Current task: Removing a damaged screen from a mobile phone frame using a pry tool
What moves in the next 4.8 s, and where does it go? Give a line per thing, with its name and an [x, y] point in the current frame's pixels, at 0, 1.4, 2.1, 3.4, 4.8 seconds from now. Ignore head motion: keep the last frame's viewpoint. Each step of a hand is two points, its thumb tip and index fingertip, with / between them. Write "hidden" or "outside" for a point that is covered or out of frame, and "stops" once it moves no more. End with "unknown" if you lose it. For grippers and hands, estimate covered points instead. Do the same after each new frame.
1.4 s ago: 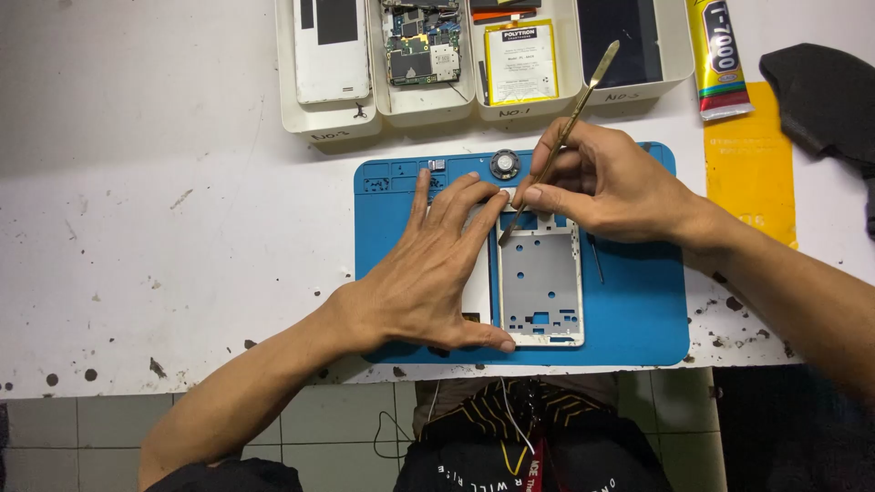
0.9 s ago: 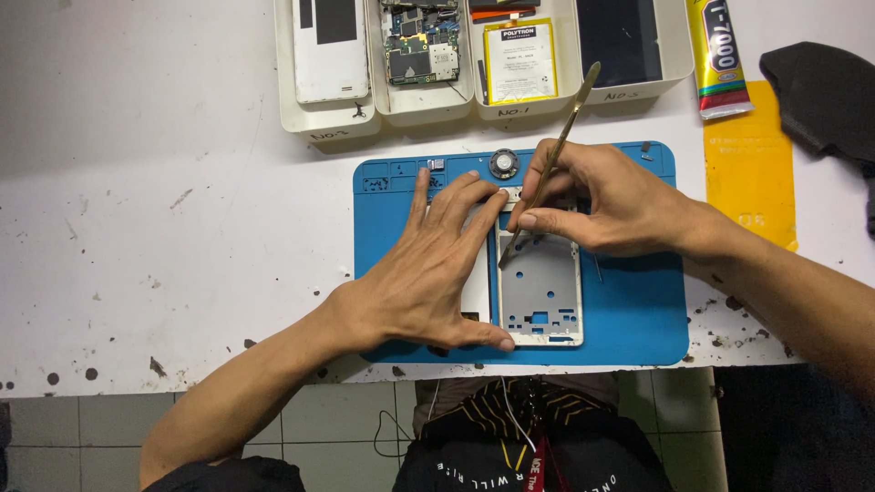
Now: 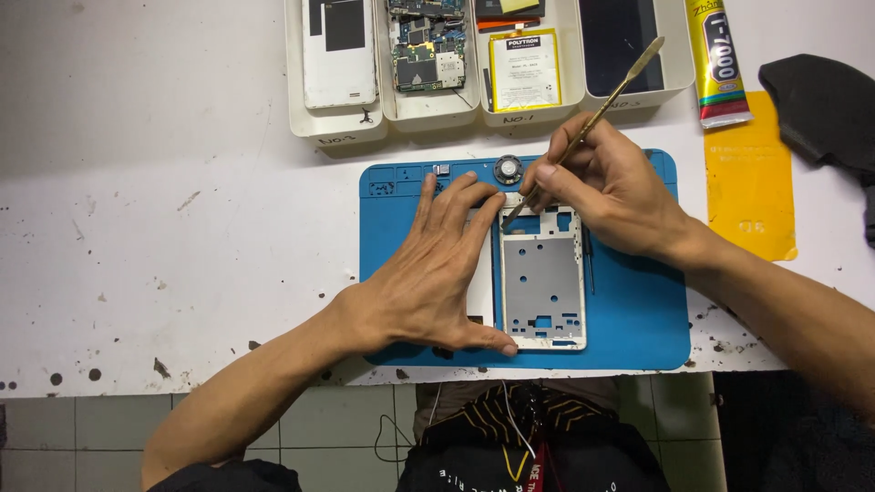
metal pry tool: [582, 133] [562, 141] [550, 163] [572, 133] [571, 139]
right hand: [540, 171]/[549, 161] [528, 191]/[534, 177] [523, 215]/[525, 205] [539, 185]/[536, 165] [539, 193]/[548, 167]

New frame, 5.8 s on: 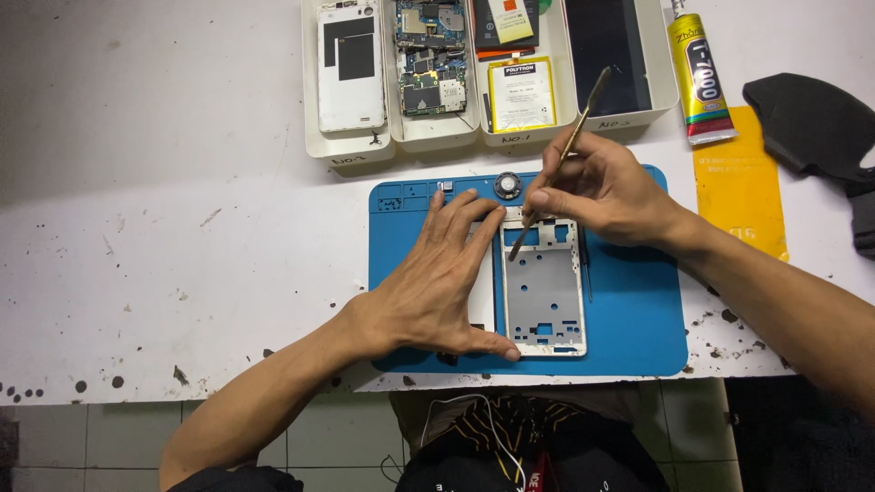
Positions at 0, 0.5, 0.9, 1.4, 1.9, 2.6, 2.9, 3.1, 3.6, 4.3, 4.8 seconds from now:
metal pry tool: [561, 163] [558, 165] [557, 170] [554, 185] [553, 192] [551, 190] [545, 202] [546, 205] [553, 187] [551, 175] [545, 188]
right hand: [535, 203]/[547, 177] [530, 207]/[542, 184] [530, 214]/[540, 188] [528, 227]/[538, 204] [527, 235]/[537, 215] [527, 232]/[534, 211] [522, 246]/[528, 223] [523, 249]/[530, 227] [524, 230]/[536, 209] [523, 217]/[532, 201] [522, 233]/[528, 212]

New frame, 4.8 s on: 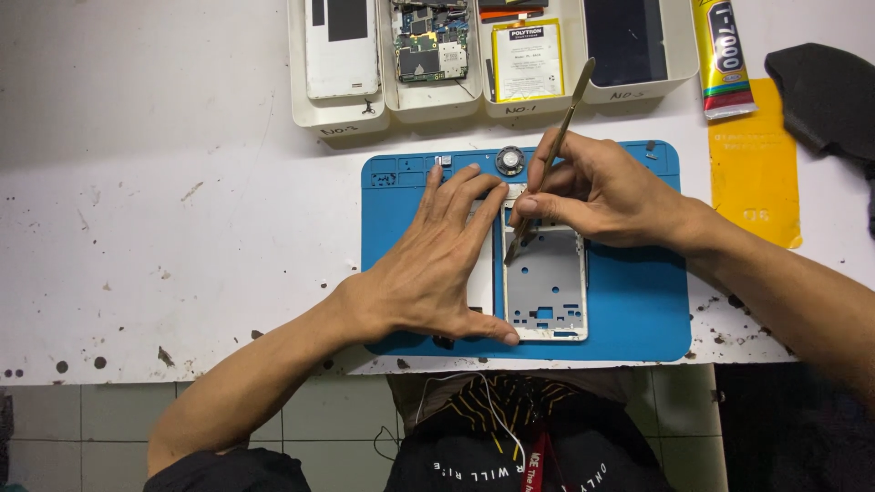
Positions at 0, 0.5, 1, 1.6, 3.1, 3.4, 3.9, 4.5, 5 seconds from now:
metal pry tool: [551, 161] [554, 153] [545, 178] [550, 165] [668, 65] [672, 65] [668, 98] [677, 91] [592, 148]
left hand: [519, 350]/[509, 187] [520, 350]/[511, 186] [517, 349]/[508, 183] [518, 350]/[511, 186] [523, 289]/[512, 188] [481, 204]/[492, 162] [520, 229]/[525, 188] [486, 205]/[451, 227] [477, 231]/[508, 217]
right hand: [525, 210]/[531, 188] [523, 201]/[533, 182] [521, 228]/[525, 207] [522, 212]/[528, 191] [622, 103]/[616, 93] [623, 105]/[620, 88] [589, 162]/[597, 117] [648, 110]/[629, 100] [558, 213]/[547, 173]

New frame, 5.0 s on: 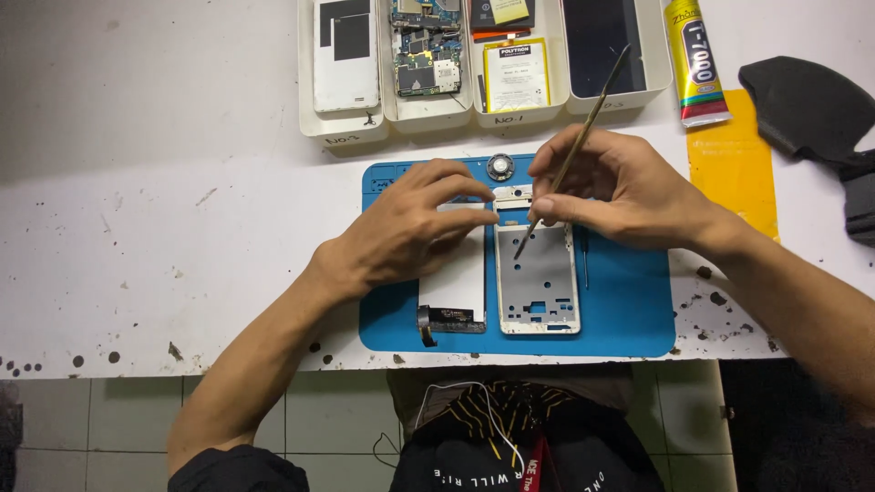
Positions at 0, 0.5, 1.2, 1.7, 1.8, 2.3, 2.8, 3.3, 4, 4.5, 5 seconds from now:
metal pry tool: [573, 152] [592, 145] [556, 173] [553, 177] [552, 178] [544, 187] [549, 171] [540, 176] [539, 180] stops
left hand: [470, 232]/[498, 217] [496, 235]/[499, 216] [482, 252]/[506, 240] [494, 255]/[504, 241] stops
right hand: [543, 212]/[533, 176] [555, 175]/[551, 154] [525, 222]/[523, 205] [524, 225]/[529, 211] [525, 225]/[529, 211] [522, 232]/[521, 222] [521, 216]/[528, 201] [513, 224]/[518, 205] [514, 226]/[518, 210] [516, 230]/[520, 214] [515, 234]/[519, 217]

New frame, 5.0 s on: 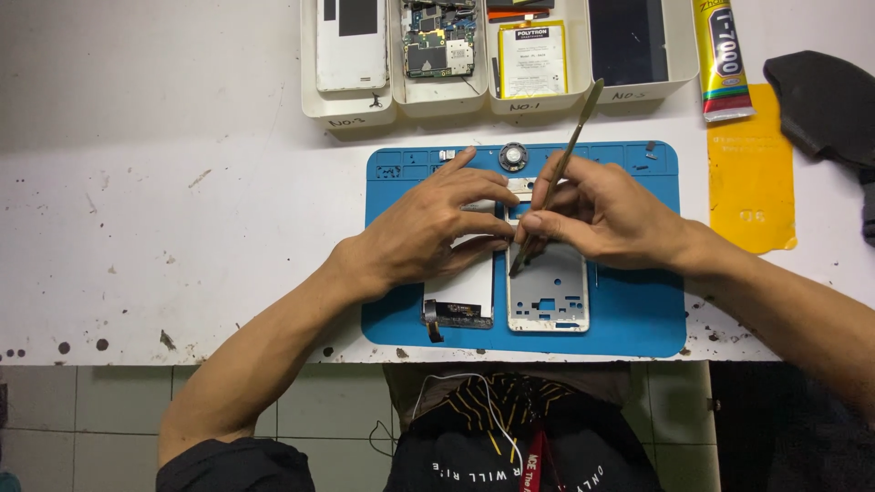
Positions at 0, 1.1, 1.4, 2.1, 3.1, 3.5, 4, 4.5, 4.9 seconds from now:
right hand: [529, 227]/[534, 210] [529, 214]/[530, 200] [527, 220]/[528, 206] [525, 218]/[525, 205] [524, 228]/[525, 214] [532, 216]/[532, 205] [530, 217]/[533, 206] [524, 235]/[523, 224] [524, 239]/[519, 222]

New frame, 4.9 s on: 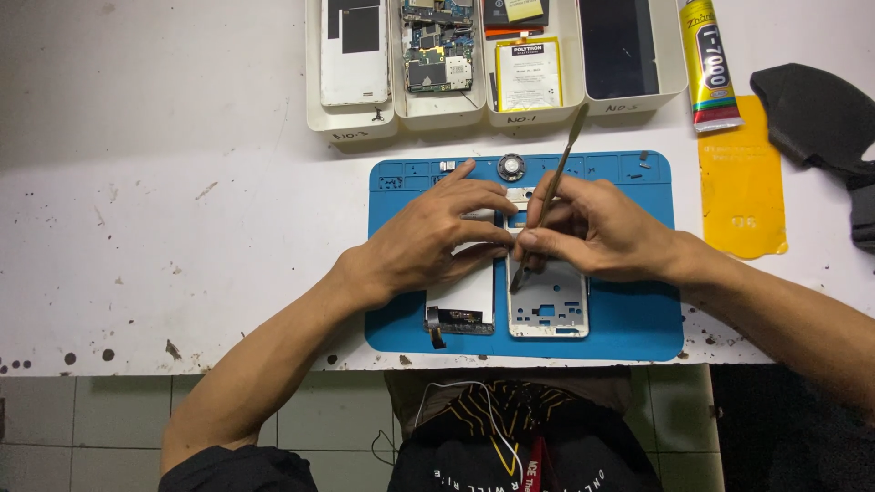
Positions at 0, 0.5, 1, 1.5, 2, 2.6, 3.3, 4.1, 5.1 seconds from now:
metal pry tool: [550, 197] [564, 175] [564, 171] [620, 101] [636, 111] [609, 147] [596, 163] [593, 167] [691, 88]
left hand: [501, 251]/[518, 244] [503, 251]/[518, 243] [505, 253]/[516, 241] [507, 256]/[514, 236] [532, 313]/[535, 194] [534, 320]/[557, 233] [533, 320]/[559, 232] [533, 321]/[559, 231] [518, 255]/[534, 193]
right hand: [524, 246]/[519, 229] [532, 216]/[532, 204] [528, 212]/[530, 199] [600, 126]/[585, 124] [610, 146]/[597, 140] [589, 186]/[589, 178] [580, 202]/[575, 196] [580, 205]/[573, 200] [673, 98]/[655, 106]

